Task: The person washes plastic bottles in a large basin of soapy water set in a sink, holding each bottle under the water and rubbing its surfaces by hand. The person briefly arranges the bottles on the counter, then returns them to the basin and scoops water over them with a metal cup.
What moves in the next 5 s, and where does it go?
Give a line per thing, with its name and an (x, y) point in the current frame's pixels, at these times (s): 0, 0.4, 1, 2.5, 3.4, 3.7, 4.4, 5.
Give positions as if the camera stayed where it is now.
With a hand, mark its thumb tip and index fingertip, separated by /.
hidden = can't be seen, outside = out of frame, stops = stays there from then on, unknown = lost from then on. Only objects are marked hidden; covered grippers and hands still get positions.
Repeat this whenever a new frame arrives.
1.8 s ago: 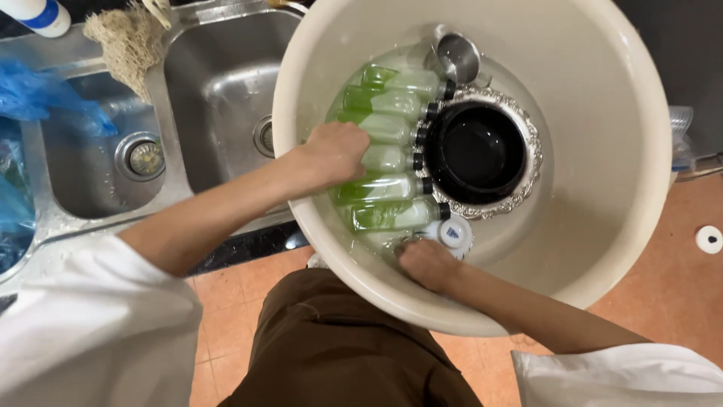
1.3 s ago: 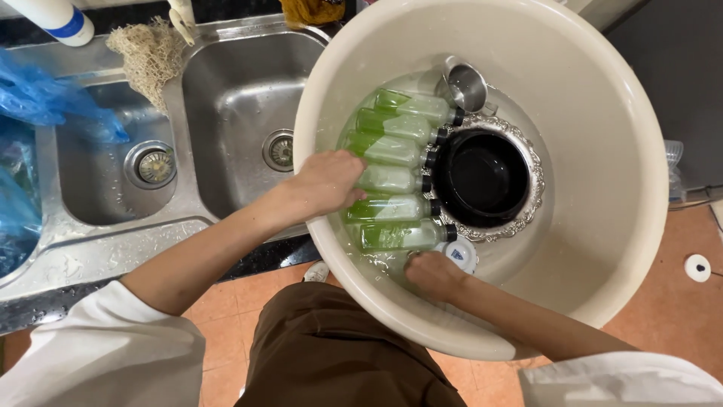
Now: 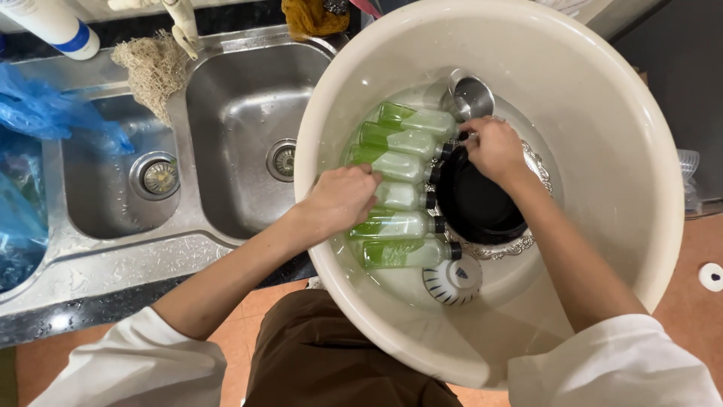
clear bottle of green liquid with black cap: (403, 140) (403, 140) (403, 140) (404, 140) (414, 128) (448, 105) (622, 20) outside
left hand: (368, 201)/(371, 184) (369, 203)/(368, 189) (371, 203)/(367, 191) (375, 206)/(399, 163) (374, 202)/(398, 163) (377, 203)/(396, 165) (421, 148)/(426, 122) outside
right hand: (471, 140)/(464, 129) (466, 141)/(472, 126) (466, 139)/(474, 127) (437, 159)/(442, 140) (452, 152)/(462, 130) (496, 132)/(504, 108) outside outside

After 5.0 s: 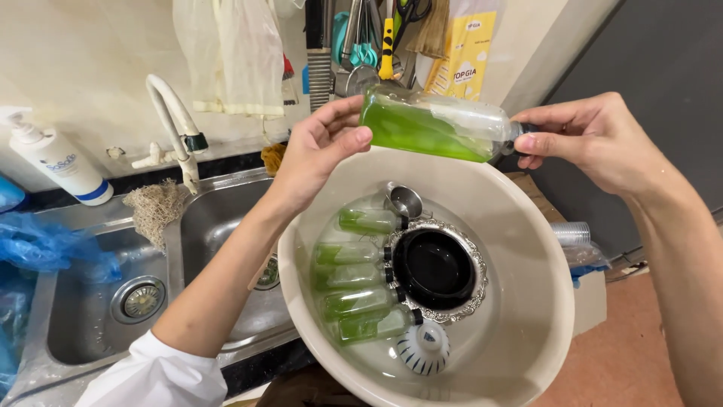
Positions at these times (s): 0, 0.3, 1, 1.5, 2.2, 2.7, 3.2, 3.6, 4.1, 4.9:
clear bottle of green liquid with black cap: (438, 124) (436, 121) (435, 124) (434, 129) (419, 151) (387, 195) (370, 219) (371, 222) (365, 224) (361, 229)
left hand: (367, 134)/(367, 98) (360, 133)/(359, 96) (362, 138)/(361, 97) (359, 136)/(361, 101) (354, 162)/(353, 122) (332, 195)/(341, 176) (334, 212)/(332, 213) (339, 234)/(331, 231) (346, 278)/(350, 243) (347, 269)/(355, 250)
right hand: (526, 140)/(513, 120) (524, 137)/(512, 111) (520, 140)/(509, 114) (516, 139)/(508, 115) (489, 165)/(483, 141) (435, 211)/(433, 192) (405, 233)/(406, 219) (400, 236)/(401, 223) (396, 237)/(396, 223) (391, 240)/(391, 228)

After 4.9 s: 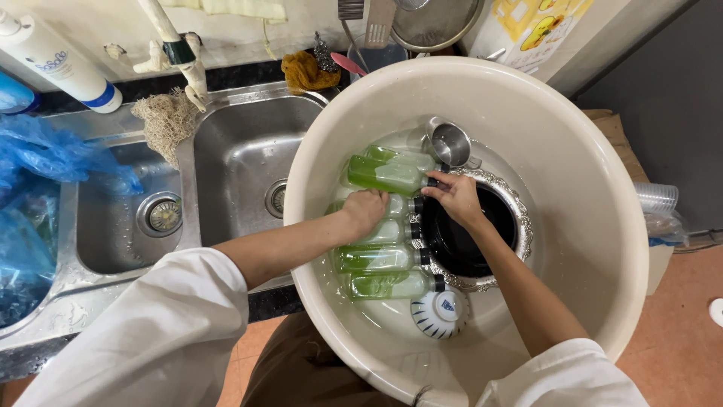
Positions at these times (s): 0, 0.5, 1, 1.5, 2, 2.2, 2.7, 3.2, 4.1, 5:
left hand: (368, 214)/(381, 193) (368, 216)/(380, 195) (365, 216)/(377, 188) (362, 215)/(377, 177) (365, 206)/(380, 171) (361, 198)/(378, 175) (334, 186)/(349, 179) (326, 185)/(339, 180) (343, 239)/(347, 222) (347, 239)/(346, 215)
right hand: (424, 189)/(427, 173) (418, 193)/(422, 176) (417, 195)/(422, 178) (418, 199)/(423, 178) (440, 238)/(437, 222) (434, 264)/(429, 240) (422, 245)/(419, 221) (415, 238)/(415, 221) (418, 236)/(419, 220) (425, 229)/(426, 212)

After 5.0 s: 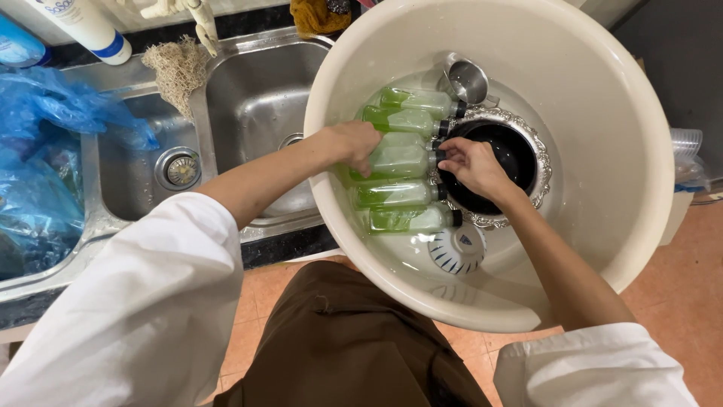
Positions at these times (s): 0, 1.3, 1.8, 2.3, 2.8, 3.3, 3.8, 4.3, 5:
clear bottle of green liquid with black cap: (395, 162) outside outside outside outside (450, 93) (420, 135) (416, 142) (407, 144)
left hand: (364, 177)/(362, 155) outside outside outside outside (388, 109)/(403, 63) (373, 148)/(381, 113) (376, 150)/(381, 119) (375, 158)/(381, 126)
right hand: (442, 164)/(442, 148) outside outside outside outside (536, 107)/(537, 79) (468, 157)/(463, 126) (436, 170)/(437, 117) (417, 159)/(413, 132)

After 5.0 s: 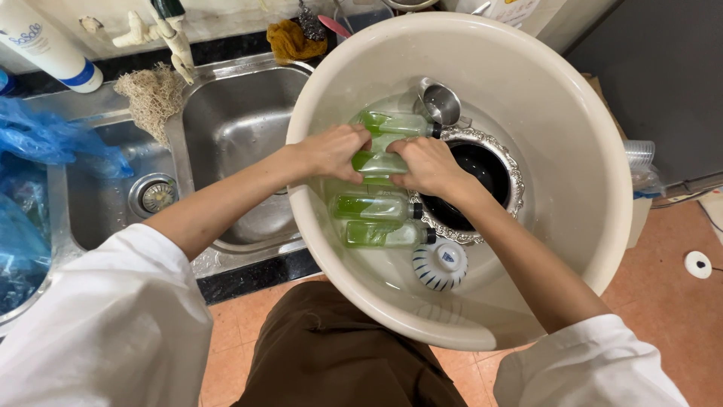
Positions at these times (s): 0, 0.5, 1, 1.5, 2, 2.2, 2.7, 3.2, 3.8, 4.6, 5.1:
clear bottle of green liquid with black cap: (386, 166) (381, 172) (374, 176) (373, 184) (372, 186) (371, 186) (372, 186) (372, 186) (369, 193) (364, 195) (363, 193)
clear bottle of green liquid with black cap: (374, 206) (375, 206) (375, 211) (377, 213) (375, 215) (369, 214) (374, 214) (374, 215) (377, 224) (372, 221) (371, 220)
left hand: (356, 181)/(361, 150) (375, 246)/(382, 203) (379, 263)/(395, 208) (378, 265)/(396, 210) (384, 262)/(400, 213) (397, 251)/(413, 209) (406, 270)/(439, 225) (401, 264)/(434, 224) (413, 267)/(421, 245) (413, 267)/(411, 252) (414, 266)/(412, 251)
right hand: (397, 181)/(392, 154) (393, 184)/(390, 157) (388, 187)/(385, 162) (384, 196)/(380, 172) (382, 197)/(380, 173) (383, 197)/(380, 173) (382, 197)/(381, 173) (382, 195)/(379, 171) (380, 202)/(375, 178) (374, 208)/(365, 182) (371, 209)/(361, 184)

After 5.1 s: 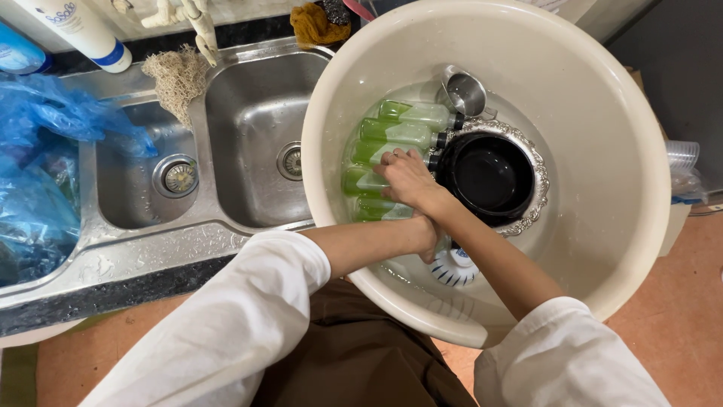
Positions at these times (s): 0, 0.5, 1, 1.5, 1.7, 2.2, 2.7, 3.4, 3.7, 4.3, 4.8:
clear bottle of green liquid with black cap: (377, 181) (386, 182) (390, 181) (400, 185) stops
clear bottle of green liquid with black cap: (385, 209) (388, 207) (390, 206) (389, 207) (391, 207) (387, 207) (389, 206) (402, 211) stops
clear bottle of green liquid with black cap: (421, 241) (421, 241) (421, 241) (421, 241) (425, 239) (420, 235) (423, 234) (406, 234) (407, 233) (410, 236) (428, 234)
left hand: (426, 258)/(425, 243) (423, 258)/(445, 211) (420, 258)/(443, 207) (422, 255)/(446, 198) (421, 254)/(451, 197) (425, 251)/(446, 199) (424, 252)/(446, 195) (387, 189)/(400, 177) (374, 195)/(385, 182) (380, 207)/(399, 208) (367, 208)/(394, 213)
right hand: (385, 197)/(376, 172) (445, 182)/(445, 174) (432, 187)/(434, 178) (459, 216)/(463, 208) (451, 244)/(460, 228) (461, 246)/(472, 231) (460, 266)/(481, 263) (442, 254)/(439, 220) (433, 250)/(436, 218) (438, 251)/(439, 217) (457, 248)/(459, 217)

